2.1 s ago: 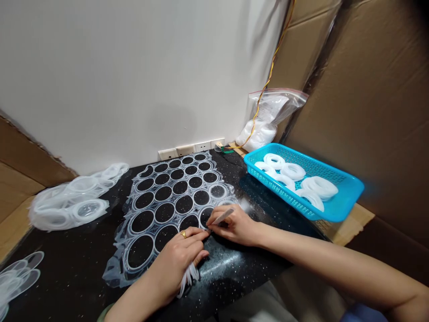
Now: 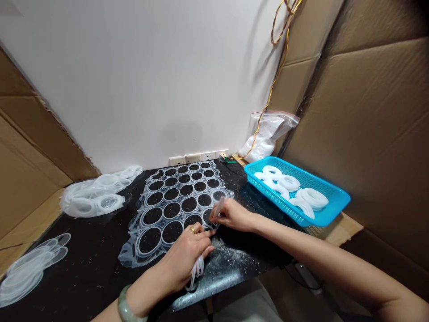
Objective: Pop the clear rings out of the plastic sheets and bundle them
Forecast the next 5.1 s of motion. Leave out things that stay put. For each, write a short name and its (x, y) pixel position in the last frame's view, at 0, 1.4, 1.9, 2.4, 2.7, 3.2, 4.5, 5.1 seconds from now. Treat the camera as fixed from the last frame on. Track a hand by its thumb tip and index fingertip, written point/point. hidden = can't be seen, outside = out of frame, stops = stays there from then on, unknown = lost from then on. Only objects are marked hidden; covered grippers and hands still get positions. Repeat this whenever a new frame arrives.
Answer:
bundle of clear rings: (197, 269) (189, 266) (187, 267) (188, 268) (188, 267) (187, 267) (206, 227) (198, 285)
slim white craft knife: hidden (214, 213) (225, 196) (228, 206) (216, 229) (243, 209) (234, 211) (234, 211)
left hand: (213, 247)/(212, 257) (203, 242)/(205, 244) (201, 243)/(206, 242) (201, 243)/(205, 244) (201, 242)/(202, 248) (200, 242)/(205, 244) (217, 221)/(215, 226) (216, 270)/(219, 273)

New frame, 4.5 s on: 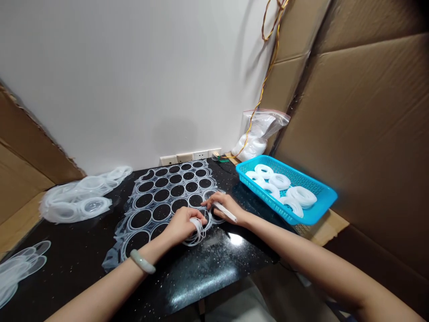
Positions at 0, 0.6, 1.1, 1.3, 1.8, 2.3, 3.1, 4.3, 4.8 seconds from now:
bundle of clear rings: (196, 230) (185, 292) (167, 254) (156, 235) (177, 238) (177, 241) (176, 237) (178, 237) (176, 241)
slim white craft knife: (225, 212) (225, 212) (220, 188) (212, 190) (205, 189) (205, 189) (200, 199) (201, 199) (201, 203)
left hand: (207, 224)/(205, 228) (204, 275)/(208, 277) (172, 238)/(175, 244) (164, 217)/(156, 200) (188, 220)/(198, 217) (190, 223)/(198, 218) (190, 220)/(195, 226) (186, 224)/(195, 222) (186, 225)/(196, 222)
right hand: (218, 211)/(209, 211) (218, 211)/(210, 211) (207, 190)/(202, 192) (201, 197)/(202, 203) (195, 202)/(197, 205) (196, 202)/(196, 206) (198, 200)/(197, 203) (190, 197)/(186, 198) (194, 195)/(190, 196)

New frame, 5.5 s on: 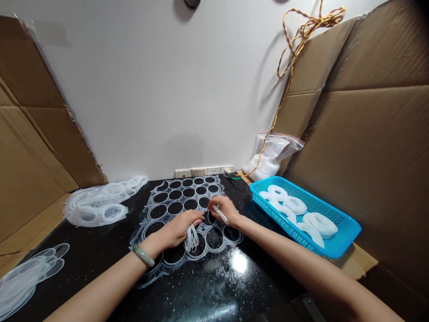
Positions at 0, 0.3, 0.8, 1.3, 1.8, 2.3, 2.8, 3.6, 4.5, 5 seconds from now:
bundle of clear rings: (192, 238) (191, 236) (196, 224) (204, 217) (201, 220) (200, 228) (193, 214) (195, 226) stops
slim white craft knife: (221, 214) (232, 214) (239, 237) (228, 230) (230, 215) (229, 216) (229, 217) (219, 189) (206, 207) (218, 184)
left hand: (201, 221)/(208, 220) (200, 221)/(206, 219) (206, 211)/(208, 215) (211, 213)/(208, 217) (211, 216)/(212, 219) (209, 221)/(209, 223) (206, 208)/(200, 216) (197, 217)/(209, 211) (198, 215)/(208, 214) (197, 216)/(206, 215)
right hand: (214, 210)/(209, 210) (226, 212)/(222, 211) (230, 222)/(224, 225) (219, 215)/(214, 217) (221, 211)/(214, 210) (223, 212)/(214, 209) (224, 213)/(214, 210) (208, 192)/(210, 200) (203, 204)/(202, 207) (213, 182)/(213, 186)

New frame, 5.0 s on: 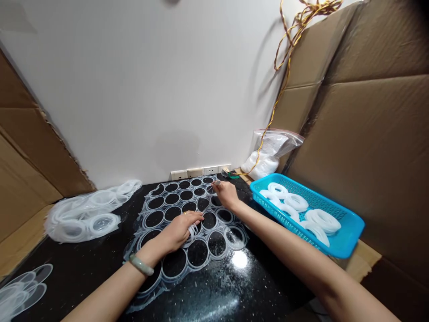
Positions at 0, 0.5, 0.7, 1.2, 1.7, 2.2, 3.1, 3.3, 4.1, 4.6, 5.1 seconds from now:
bundle of clear rings: (192, 232) (195, 204) (196, 204) (197, 207) (207, 220) (190, 209) (190, 214) stops
slim white craft knife: (217, 185) (217, 195) (220, 192) (204, 185) (210, 186) (215, 180) (209, 182) (208, 183) (203, 189) (218, 160) (207, 143)
left hand: (196, 222)/(206, 221) (201, 196)/(201, 202) (203, 198)/(201, 200) (200, 202)/(202, 204) (209, 217)/(214, 218) (191, 206)/(197, 205) (188, 209)/(201, 204) (188, 209)/(202, 204) (194, 205)/(201, 203) (190, 207)/(201, 204) (190, 207)/(200, 205)
right hand: (212, 184)/(212, 187) (204, 199)/(202, 204) (208, 194)/(206, 200) (195, 189)/(193, 193) (201, 190)/(196, 192) (205, 180)/(202, 183) (199, 191)/(200, 193) (199, 192)/(199, 194) (201, 189)/(200, 192) (214, 159)/(213, 160) (204, 144)/(202, 146)

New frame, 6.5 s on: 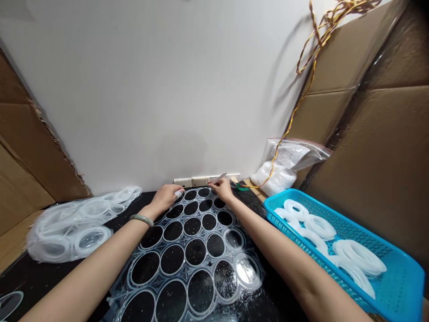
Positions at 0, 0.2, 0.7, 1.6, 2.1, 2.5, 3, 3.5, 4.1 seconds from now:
bundle of clear rings: (178, 193) (190, 206) (194, 209) (195, 208) (195, 208) (194, 204) (195, 244) outside outside
slim white craft knife: (218, 180) (212, 184) (212, 185) (220, 174) (225, 168) (238, 164) (232, 200) (270, 258) (269, 257)
left hand: (182, 191)/(184, 192) (197, 201)/(200, 203) (197, 204)/(205, 204) (196, 203)/(204, 204) (193, 204)/(204, 202) (198, 198)/(204, 197) (206, 227)/(211, 215) (242, 314)/(251, 311) (248, 321)/(259, 318)
right hand: (208, 185)/(207, 185) (203, 192)/(202, 192) (202, 193)/(202, 194) unknown

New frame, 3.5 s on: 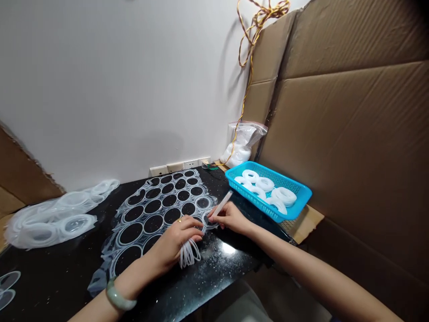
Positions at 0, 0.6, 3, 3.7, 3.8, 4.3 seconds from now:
bundle of clear rings: (189, 253) (194, 256) (187, 219) (184, 203) stops
slim white craft knife: (221, 205) (222, 206) (200, 185) (201, 171) stops
left hand: (199, 236)/(207, 235) (205, 242)/(213, 240) (191, 204)/(198, 207) (186, 192)/(193, 190) stops
right hand: (208, 219)/(208, 219) (209, 219)/(210, 222) (195, 192)/(194, 193) (194, 181)/(194, 182) stops

